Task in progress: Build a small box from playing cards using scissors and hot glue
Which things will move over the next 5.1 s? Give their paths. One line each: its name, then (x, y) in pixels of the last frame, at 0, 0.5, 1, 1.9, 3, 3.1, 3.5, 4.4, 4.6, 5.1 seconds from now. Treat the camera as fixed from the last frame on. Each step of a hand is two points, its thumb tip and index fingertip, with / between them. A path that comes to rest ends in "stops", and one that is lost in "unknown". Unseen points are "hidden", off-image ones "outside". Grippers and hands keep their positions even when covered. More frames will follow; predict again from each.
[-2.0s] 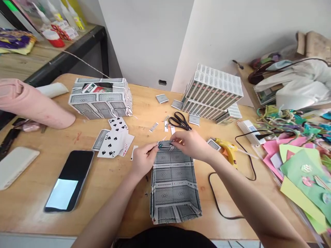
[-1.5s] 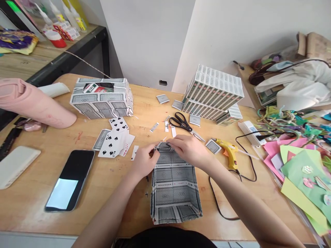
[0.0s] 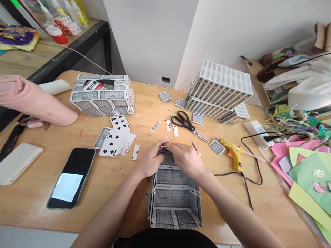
open playing-card box: (175, 189) (175, 189) (175, 189) (175, 189) (175, 189) (175, 189) (175, 189) (175, 186) (175, 185) (171, 183)
right hand: (175, 150)/(165, 147) (176, 151)/(166, 149) (174, 146)/(162, 147) (178, 153)/(167, 153) (172, 147)/(167, 153) (171, 146)/(167, 151) (172, 147)/(165, 149) (182, 145)/(177, 143) (176, 148)/(171, 147) (176, 146)/(173, 147)

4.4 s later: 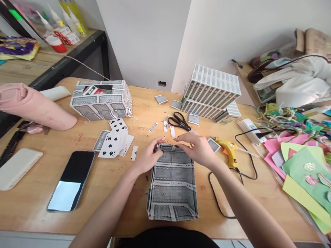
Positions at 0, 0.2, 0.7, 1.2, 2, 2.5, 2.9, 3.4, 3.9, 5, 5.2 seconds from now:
open playing-card box: (173, 183) (173, 182) (169, 181) (169, 180) (166, 180) (165, 181) (165, 181) (170, 165) (161, 167) (156, 164) (157, 165)
left hand: (161, 152)/(165, 138) (160, 159)/(163, 138) (160, 155)/(167, 140) (155, 151)/(155, 144) (155, 149)/(158, 143) (156, 150)/(160, 142) (145, 160)/(149, 150) (156, 149)/(158, 131) (152, 144)/(155, 128) (159, 130)/(162, 132) (159, 126)/(163, 129)
right hand: (178, 144)/(173, 142) (172, 147)/(168, 146) (173, 145)/(169, 146) (164, 142)/(157, 143) (164, 142)/(160, 143) (164, 141)/(160, 144) (204, 145)/(200, 139) (186, 141)/(182, 133) unknown

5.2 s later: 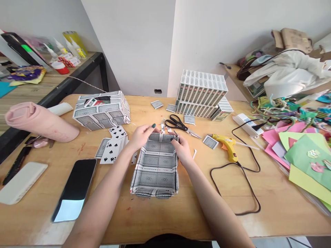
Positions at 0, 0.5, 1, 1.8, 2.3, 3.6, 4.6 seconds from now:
open playing-card box: (156, 165) (161, 165) (161, 165) (161, 165) (159, 168) (159, 175) (158, 176)
folded square card piece: (210, 142) (210, 142) (210, 142) (210, 142) (210, 142) (210, 142) (197, 141)
left hand: (155, 127)/(160, 131) (153, 134)/(161, 133) (153, 135)/(161, 135) (155, 135)/(160, 134) (153, 135)/(159, 135) (156, 142)/(162, 141) (155, 142)/(162, 141)
right hand: (172, 140)/(169, 134) (169, 138)/(166, 132) (169, 138)/(166, 132) (171, 137)/(166, 133) (174, 134)/(167, 135) (172, 137)/(173, 143) (200, 142)/(196, 141)

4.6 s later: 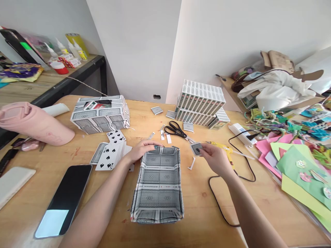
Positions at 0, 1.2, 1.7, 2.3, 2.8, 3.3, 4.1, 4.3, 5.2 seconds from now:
black-handled scissors: (179, 132) (179, 132) (179, 132) (179, 132) (179, 132) (179, 132) (179, 132) (179, 132) (177, 114)
folded square card piece: (197, 149) (172, 143) (169, 147) (168, 147) (179, 143) (177, 146) stops
small white card strip: (162, 135) (162, 135) (162, 135) (162, 135) (162, 135) (162, 135) (159, 135) (155, 133) (151, 130)
left hand: (156, 148)/(162, 147) (157, 148)/(162, 148) (157, 148)/(162, 148) (157, 148)/(162, 149) (156, 149)/(162, 149) (155, 145)/(160, 150) (154, 139)/(156, 142) (155, 136)/(155, 133) (154, 135)/(151, 132)
right hand: (200, 150)/(196, 148) (178, 144)/(171, 145) (177, 146)/(173, 151) (173, 145)/(167, 145) (183, 141)/(180, 140) (173, 132)/(170, 134) (158, 135)/(160, 132) (157, 136)/(157, 136) (177, 114)/(178, 112)

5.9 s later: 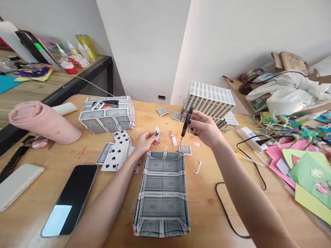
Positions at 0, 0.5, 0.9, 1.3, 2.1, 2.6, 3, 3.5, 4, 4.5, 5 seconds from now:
black-handled scissors: (186, 125) (204, 146) (204, 163) (202, 166) (180, 143) (180, 145) (180, 145) stops
small white card strip: (157, 132) (158, 132) (160, 135) (158, 133) (161, 125) (163, 127) (162, 127) (162, 127) (162, 127) (164, 128) (166, 129)
left hand: (159, 135)/(155, 136) (159, 136)/(157, 136) (161, 139)/(158, 137) (159, 134)/(157, 136) (163, 127)/(162, 130) (165, 128)/(163, 132) (165, 128)/(163, 133) (165, 129)/(163, 133) (165, 129)/(163, 134) (167, 131)/(165, 135) (168, 132)/(167, 136)
right hand: (189, 122)/(186, 113) (222, 137)/(213, 140) (220, 169)/(219, 169) (202, 172)/(209, 180) (184, 149)/(183, 155) (183, 151)/(182, 157) (183, 151)/(182, 158) (182, 150)/(185, 158) (180, 152)/(186, 159) (179, 148)/(182, 156) (180, 150)/(188, 153)

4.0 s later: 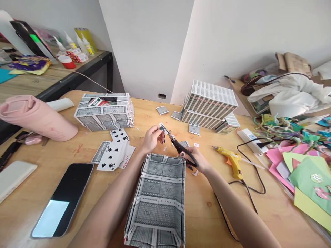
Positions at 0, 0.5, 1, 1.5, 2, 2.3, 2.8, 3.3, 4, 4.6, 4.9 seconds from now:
open playing-card box: (157, 199) (157, 199) (157, 199) (157, 199) (157, 199) (157, 199) (164, 200) (166, 198) stops
small white card strip: (161, 127) (163, 128) (165, 129) (168, 137) (171, 148) (169, 156) stops
left hand: (164, 129)/(162, 134) (166, 131)/(164, 135) (167, 132)/(166, 136) (173, 140)/(174, 139) (170, 151)/(172, 148) (165, 158)/(168, 157) (161, 154)/(166, 156) (165, 154)/(165, 156) stops
right hand: (179, 153)/(185, 160) (178, 149)/(181, 157) (179, 150)/(187, 154) (183, 143)/(181, 131) (182, 151)/(175, 150) (179, 156)/(173, 156) (177, 155)/(170, 154) (174, 156)/(169, 157) stops

